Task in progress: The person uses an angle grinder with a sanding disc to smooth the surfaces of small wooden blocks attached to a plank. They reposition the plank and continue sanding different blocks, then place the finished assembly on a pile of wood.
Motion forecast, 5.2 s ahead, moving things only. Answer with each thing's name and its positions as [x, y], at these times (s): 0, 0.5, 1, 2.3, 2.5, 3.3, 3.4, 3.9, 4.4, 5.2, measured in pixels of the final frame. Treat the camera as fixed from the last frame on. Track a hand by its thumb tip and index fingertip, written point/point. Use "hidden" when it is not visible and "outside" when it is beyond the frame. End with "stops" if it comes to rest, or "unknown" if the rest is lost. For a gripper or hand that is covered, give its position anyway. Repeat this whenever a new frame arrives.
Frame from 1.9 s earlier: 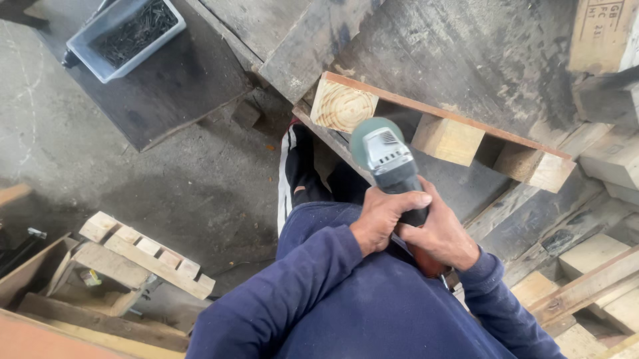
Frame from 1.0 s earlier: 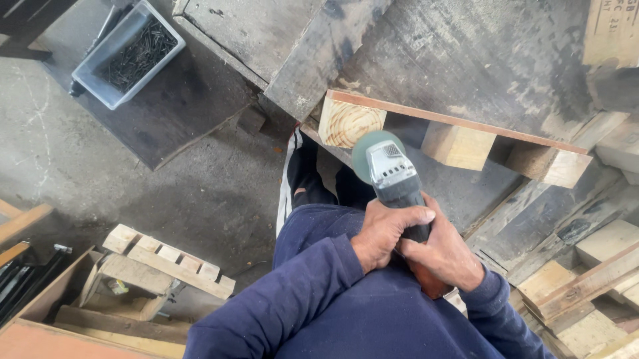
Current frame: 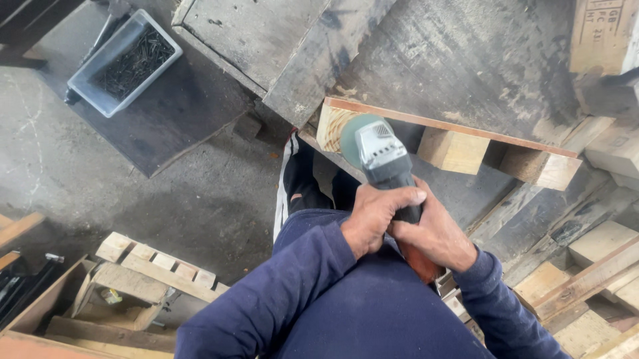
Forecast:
angle grinder with sanding disc: [391, 177] [388, 202] [390, 192] [469, 192] [471, 211] [483, 206] [483, 202] [491, 197] [490, 207] [462, 220]
left hand: [415, 194]/[413, 186] [414, 219]/[412, 206] [418, 211]/[415, 201] [485, 216]/[479, 210] [493, 235]/[485, 226] [505, 228]/[497, 221] [507, 226]/[499, 218] [509, 226]/[501, 222] [512, 232]/[503, 226] [484, 239]/[478, 229]
right hand: [394, 228]/[399, 179] [391, 253]/[402, 195] [397, 243]/[407, 191] [456, 232]/[472, 196] [464, 255]/[472, 213] [475, 248]/[481, 207] [476, 245]/[480, 207] [483, 241]/[482, 209] [481, 250]/[482, 215] [456, 259]/[468, 213]

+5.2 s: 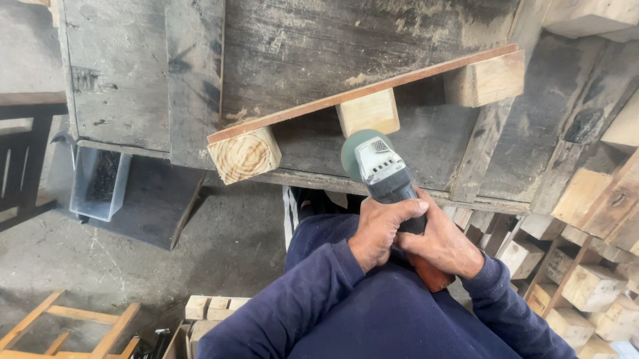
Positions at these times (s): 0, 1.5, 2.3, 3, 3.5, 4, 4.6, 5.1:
angle grinder with sanding disc: [392, 187] [410, 191] [419, 179] [440, 148] [442, 138] [446, 146] [444, 134] [447, 157]
left hand: [420, 199]/[417, 188] [435, 206]/[430, 194] [449, 195]/[441, 186] [471, 153]/[469, 163] [476, 148]/[474, 158] [480, 150]/[477, 160] [476, 144]/[474, 154] [479, 165]/[476, 173]
right hand: [394, 233]/[401, 175] [412, 236]/[418, 185] [419, 224]/[426, 175] [451, 185]/[436, 167] [456, 178]/[437, 166] [461, 182]/[441, 169] [457, 171]/[439, 158] [464, 194]/[444, 182]

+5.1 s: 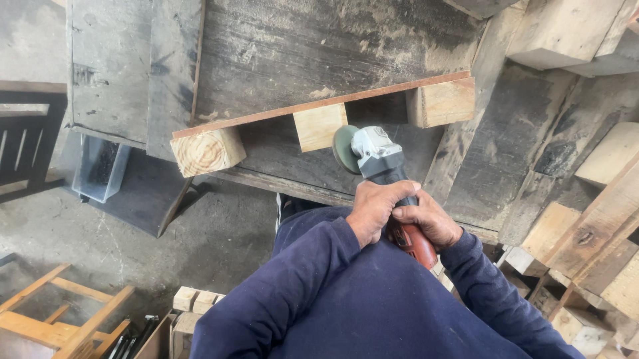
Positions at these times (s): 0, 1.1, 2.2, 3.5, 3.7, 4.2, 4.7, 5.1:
angle grinder with sanding disc: [386, 174] [389, 174] [395, 172] [388, 158] [393, 174] [389, 181] [379, 187] [378, 183]
left hand: [410, 183]/[411, 192] [414, 187]/[413, 195] [421, 186]/[418, 191] [416, 166]/[413, 174] [421, 184]/[419, 194] [415, 194]/[416, 201] [398, 206]/[397, 213] [397, 202]/[396, 203]
right hand: [397, 210]/[388, 198] [399, 212]/[391, 194] [405, 212]/[397, 190] [403, 195]/[391, 188] [409, 211]/[396, 202] [401, 221]/[391, 202] [377, 227]/[372, 211] [376, 224]/[375, 199]

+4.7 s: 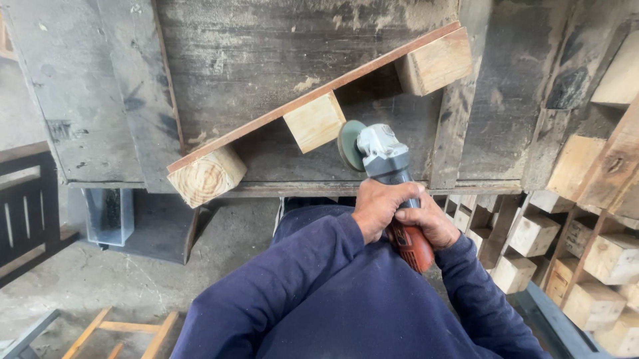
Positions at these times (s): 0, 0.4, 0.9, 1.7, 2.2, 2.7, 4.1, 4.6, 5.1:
angle grinder with sanding disc: [390, 173] [388, 168] [408, 176] [403, 129] [402, 141] [409, 158] [406, 125] [406, 126] [411, 135]
left hand: [416, 188]/[416, 194] [413, 184]/[412, 184] [437, 192]/[430, 181] [422, 140]/[419, 133] [420, 155]/[417, 150] [427, 174]/[425, 167] [424, 139]/[421, 135] [425, 140]/[423, 133] [429, 145]/[426, 137]
right hand: [399, 213]/[389, 197] [397, 211]/[389, 184] [391, 217]/[423, 168] [389, 182]/[427, 127] [390, 193]/[427, 143] [396, 211]/[430, 160] [402, 184]/[432, 125] [404, 189]/[433, 132] [404, 188]/[438, 128]

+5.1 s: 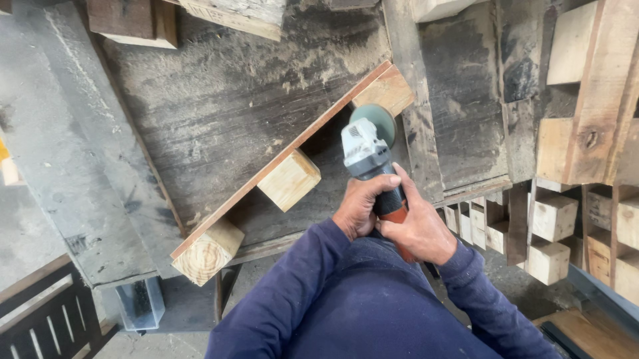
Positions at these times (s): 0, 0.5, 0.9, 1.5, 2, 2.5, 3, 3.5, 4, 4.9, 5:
angle grinder with sanding disc: [375, 171] [378, 172] [376, 170] [386, 179] [398, 200] [395, 192] [385, 178] [377, 165] [422, 158] [432, 140] [433, 146]
left hand: [393, 178]/[392, 167] [395, 178]/[394, 169] [397, 180]/[396, 172] [404, 185]/[400, 174] [421, 213]/[417, 200] [420, 206]/[417, 193] [408, 188]/[405, 179] [399, 170]/[397, 162] [448, 171]/[441, 168] [462, 143]/[455, 136] [463, 148]/[456, 142]
right hand: [381, 222]/[398, 158] [384, 225]/[401, 160] [385, 225]/[400, 162] [394, 230]/[407, 166] [405, 253]/[422, 191] [408, 247]/[419, 183] [397, 231]/[408, 167] [388, 218]/[403, 153] [431, 213]/[429, 175] [451, 193]/[452, 130] [451, 198]/[449, 134]

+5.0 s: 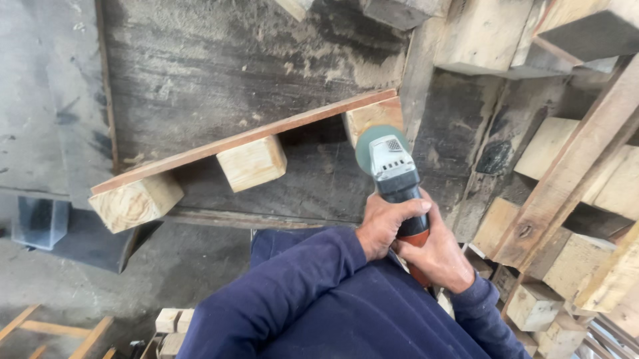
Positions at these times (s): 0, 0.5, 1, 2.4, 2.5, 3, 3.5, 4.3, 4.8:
angle grinder with sanding disc: [399, 187] [389, 177] [389, 174] [424, 161] [427, 159] [400, 173] [415, 163] [425, 172] [422, 167]
left hand: [424, 201]/[419, 192] [414, 190]/[409, 185] [415, 183]/[413, 179] [448, 176]/[445, 171] [453, 175]/[449, 169] [425, 184]/[420, 178] [442, 182]/[436, 176] [453, 182]/[450, 183] [450, 184]/[445, 184]
right hand: [394, 241]/[417, 182] [386, 235]/[407, 178] [387, 231]/[409, 172] [419, 218]/[443, 161] [421, 215]/[447, 160] [403, 227]/[421, 166] [412, 225]/[431, 174] [418, 228]/[436, 180] [417, 228]/[436, 179]

